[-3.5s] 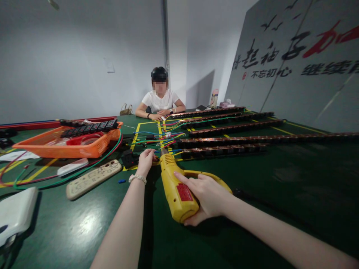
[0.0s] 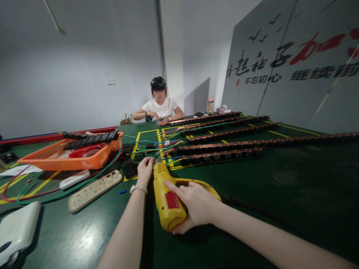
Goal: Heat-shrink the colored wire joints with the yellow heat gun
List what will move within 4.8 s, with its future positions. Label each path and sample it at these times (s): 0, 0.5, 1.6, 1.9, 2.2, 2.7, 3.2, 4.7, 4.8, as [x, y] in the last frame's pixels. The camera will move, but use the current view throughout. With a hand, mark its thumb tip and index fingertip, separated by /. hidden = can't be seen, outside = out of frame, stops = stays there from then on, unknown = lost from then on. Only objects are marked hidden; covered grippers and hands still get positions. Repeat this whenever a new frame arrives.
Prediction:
yellow heat gun: [168, 198] [186, 193] [183, 197] [176, 198] [175, 198] [184, 198] [187, 197] [193, 194] [195, 194]
right hand: [176, 238]/[165, 180] [195, 227]/[183, 176] [191, 234]/[181, 179] [184, 240]/[173, 182] [183, 241]/[173, 182] [195, 237]/[181, 181] [195, 237]/[184, 181] [207, 228]/[190, 178] [210, 229]/[192, 177]

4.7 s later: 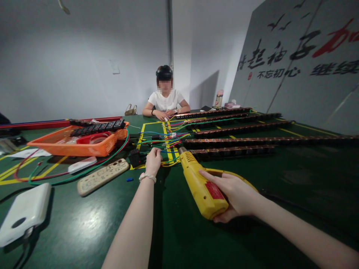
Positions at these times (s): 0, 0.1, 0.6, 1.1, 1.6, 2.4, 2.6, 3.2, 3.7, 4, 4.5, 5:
yellow heat gun: [202, 187] [203, 187] [199, 187] [190, 189] [181, 190] [209, 188] [211, 191] [218, 213] [214, 215] [213, 213] [214, 211] [211, 209]
short black and copper busbar strip: [231, 152] [231, 152] [231, 152] [231, 152] [231, 152] [231, 152] [231, 152] [231, 152] [231, 152] [235, 154] [233, 151] [235, 146]
left hand: [159, 151]/[162, 152] [159, 150]/[162, 152] [160, 150]/[163, 151] [159, 151]/[162, 152] [159, 150]/[161, 151] [160, 151]/[162, 153] [160, 152]/[162, 153] [160, 152]/[160, 151] [203, 148]/[201, 146] [219, 158]/[219, 140] [214, 152]/[206, 139] [216, 147]/[203, 139]
right hand: [216, 221]/[199, 170] [218, 221]/[201, 170] [210, 222]/[197, 170] [200, 224]/[187, 172] [191, 228]/[178, 173] [221, 227]/[206, 172] [227, 232]/[209, 174] outside/[206, 189] [237, 265]/[204, 192] [233, 256]/[204, 194] [232, 253]/[206, 194] [230, 247]/[205, 196]

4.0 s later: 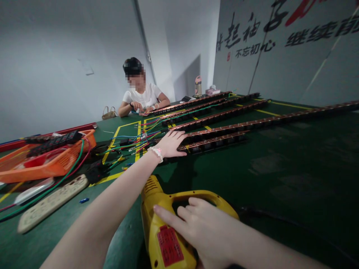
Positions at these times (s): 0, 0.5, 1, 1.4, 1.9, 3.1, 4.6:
yellow heat gun: [164, 228] [164, 226] [165, 223] [167, 223] [167, 221] [156, 220] [170, 206]
long black and copper busbar strip: [247, 126] [246, 126] [244, 125] [246, 125] [245, 124] [256, 128] [246, 131]
short black and copper busbar strip: [208, 146] [207, 143] [208, 137] [210, 138] [211, 139] hidden [201, 133]
left hand: [187, 155]/[188, 135] [184, 148]/[178, 135] [185, 142]/[175, 135] [187, 145]/[175, 134] [183, 146]/[176, 133] [178, 143]/[176, 144] [119, 164]/[115, 163]
right hand: outside/[154, 208] outside/[154, 208] [182, 264]/[155, 209] outside/[155, 208] outside/[156, 208] [180, 266]/[150, 208] [174, 221]/[165, 180]

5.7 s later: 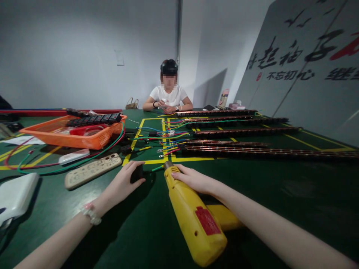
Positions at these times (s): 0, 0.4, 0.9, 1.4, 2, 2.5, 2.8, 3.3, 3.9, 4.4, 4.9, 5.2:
yellow heat gun: [194, 215] [194, 215] [194, 215] [194, 215] [194, 215] [194, 215] [166, 227] [173, 211] [183, 195] [172, 231] [181, 204] [183, 198]
black connector block with green wire: [136, 173] [135, 173] [137, 173] [137, 172] [132, 172] [131, 168] [130, 169] [136, 170] stops
left hand: [144, 177]/[145, 164] [142, 175]/[141, 162] [143, 175]/[143, 165] [143, 173]/[142, 164] [139, 173]/[138, 164] [137, 172]/[138, 161] [137, 171]/[135, 158] [141, 173]/[141, 161] stops
right hand: [170, 172]/[170, 167] [152, 177]/[154, 171] [181, 195]/[165, 179] [181, 196]/[178, 192] [170, 198]/[169, 193] [176, 191]/[173, 191] outside/[161, 207] [186, 267]/[168, 182] [192, 238]/[182, 172] outside/[165, 202] [193, 255]/[177, 181] [191, 244]/[180, 177]

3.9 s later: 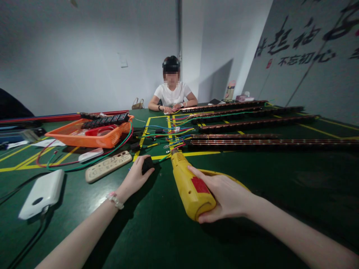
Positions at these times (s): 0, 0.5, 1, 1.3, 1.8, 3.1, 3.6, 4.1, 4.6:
yellow heat gun: [191, 187] [182, 218] [189, 195] [191, 190] [186, 212] [186, 194] [183, 198] [179, 203] [184, 191]
right hand: [201, 223]/[188, 165] outside/[174, 192] [201, 238]/[184, 173] [200, 228]/[187, 170] outside/[177, 188] [191, 238]/[184, 171] [190, 243]/[178, 175] [196, 249]/[172, 179] [193, 231]/[179, 170]

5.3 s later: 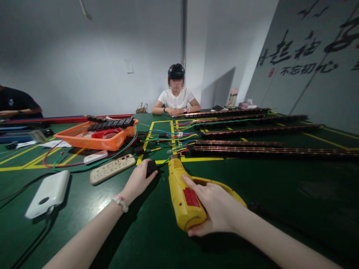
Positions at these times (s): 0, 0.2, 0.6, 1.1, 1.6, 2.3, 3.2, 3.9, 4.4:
yellow heat gun: [185, 196] [179, 209] [180, 210] [188, 193] [184, 215] [191, 192] [185, 217] [184, 203] [189, 193]
right hand: [190, 239]/[182, 176] [190, 262]/[174, 184] [193, 261]/[174, 185] [197, 230]/[185, 173] outside/[176, 192] [200, 229]/[188, 173] outside/[177, 194] [198, 248]/[179, 181] [196, 232]/[186, 172]

